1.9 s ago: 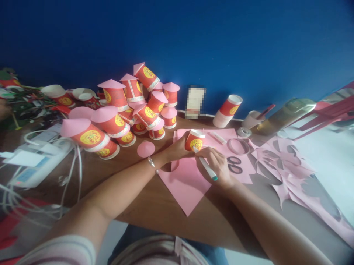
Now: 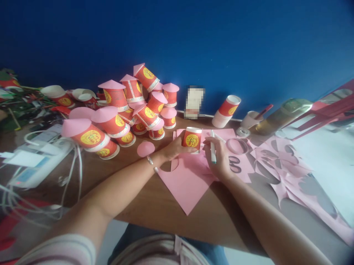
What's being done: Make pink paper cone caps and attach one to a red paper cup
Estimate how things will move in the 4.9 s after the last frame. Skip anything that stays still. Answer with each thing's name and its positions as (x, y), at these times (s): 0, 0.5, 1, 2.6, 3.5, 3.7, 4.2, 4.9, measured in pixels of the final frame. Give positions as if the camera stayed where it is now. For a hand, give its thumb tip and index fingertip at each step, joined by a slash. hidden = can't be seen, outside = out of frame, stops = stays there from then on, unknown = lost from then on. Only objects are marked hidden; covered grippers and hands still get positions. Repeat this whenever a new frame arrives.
white marker with green end: (213, 148) (210, 147) (211, 147) (209, 163) (207, 164) (207, 163) (208, 165) (209, 165)
left hand: (199, 150)/(198, 138) (194, 143)/(197, 133) (197, 142)/(196, 135) (200, 150)/(197, 139) stops
right hand: (207, 146)/(204, 141) (205, 147)/(203, 137) (203, 148)/(203, 138) (201, 156)/(198, 153) stops

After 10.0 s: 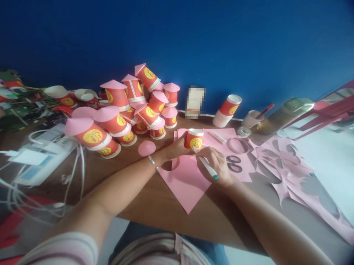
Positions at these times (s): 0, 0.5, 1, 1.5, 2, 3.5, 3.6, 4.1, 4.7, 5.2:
white marker with green end: (207, 166) (209, 163) (210, 164) (210, 164) (211, 166) (206, 154) (207, 153) (209, 148) stops
left hand: (200, 152)/(198, 138) (201, 152)/(198, 138) (201, 153)/(198, 138) (201, 155)/(199, 138) (200, 152)/(199, 138) (199, 149)/(197, 139) (199, 148)/(198, 139) (193, 145)/(198, 136) (191, 135)/(195, 136) (190, 139)/(195, 134)
right hand: (199, 158)/(195, 157) (202, 154)/(198, 155) (201, 156)/(197, 155) (201, 155)/(198, 154) (202, 156)/(198, 153) (201, 153)/(197, 147) (201, 152)/(198, 145) (203, 148)/(202, 140) (202, 152)/(198, 144) (202, 151)/(200, 143)

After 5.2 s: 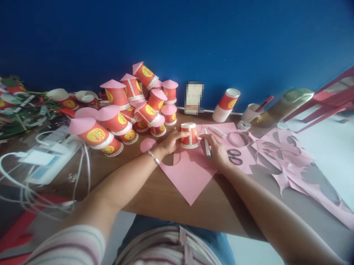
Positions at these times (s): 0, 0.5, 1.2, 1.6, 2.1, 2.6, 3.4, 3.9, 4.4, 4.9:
red paper cup with yellow emblem: (189, 135) (194, 151) stops
white marker with green end: (207, 144) (214, 141) (214, 139) (215, 138) (217, 138) (216, 138) (214, 137) (205, 137) (203, 139) (199, 137)
left hand: (190, 134)/(195, 129) (191, 129)/(192, 128) (189, 138)/(192, 137) (192, 135)/(194, 135) (194, 135)/(195, 133) (195, 137)/(198, 136) (196, 135)/(195, 139) (193, 133)/(193, 136) (188, 130)/(189, 128) (190, 133)/(193, 132)
right hand: (203, 146)/(200, 138) (207, 138)/(205, 130) (206, 136)/(206, 136) (208, 135)/(207, 136) (210, 134)/(210, 137) (209, 135)/(209, 139) (209, 135)/(210, 139) (209, 133)/(209, 135) (202, 143)/(200, 143) (206, 139)/(203, 137)

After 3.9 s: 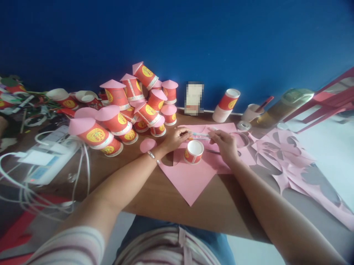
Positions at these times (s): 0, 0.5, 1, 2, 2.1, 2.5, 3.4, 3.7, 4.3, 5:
white glue tube: (217, 131) (217, 131) hidden hidden hidden hidden hidden hidden hidden (210, 123)
left hand: (193, 133)/(193, 136) (188, 130)/(189, 129) (190, 134)/(193, 132) (186, 136)/(193, 136) (183, 137)/(190, 137) (168, 147)/(168, 148) (152, 149)/(154, 142) (153, 150)/(154, 138) (169, 147)/(169, 138) (198, 129)/(195, 123)
right hand: (209, 133)/(209, 135) (202, 143)/(200, 143) (206, 139)/(203, 137) (207, 139)/(204, 137) (207, 139)/(204, 137) (206, 140)/(202, 133) (206, 140)/(201, 133) (205, 140)/(200, 134) (211, 135)/(208, 133) (208, 125)/(207, 126)

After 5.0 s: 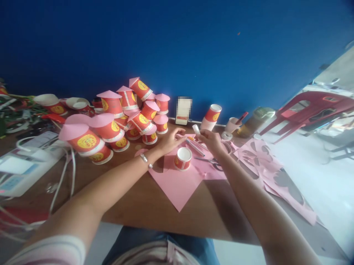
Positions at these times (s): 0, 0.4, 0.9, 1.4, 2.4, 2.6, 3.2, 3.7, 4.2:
white glue tube: (197, 132) (186, 143) (195, 139) (191, 141) (184, 136) (183, 138) (192, 139) (186, 139) (186, 140)
left hand: (187, 138)/(185, 133) (184, 141)/(183, 138) (187, 145)/(186, 141) (187, 144)/(186, 143) (180, 135)/(179, 137) (181, 138)/(179, 137) (185, 142)/(184, 135) (183, 141)/(182, 138) (183, 141)/(182, 139)
right hand: (196, 134)/(195, 136) (185, 146)/(184, 145) (191, 140)/(191, 139) (191, 141)/(189, 138) (190, 147)/(189, 144) (192, 143)/(191, 135) (190, 140)/(191, 139) (191, 139)/(190, 144) (192, 139)/(190, 143)

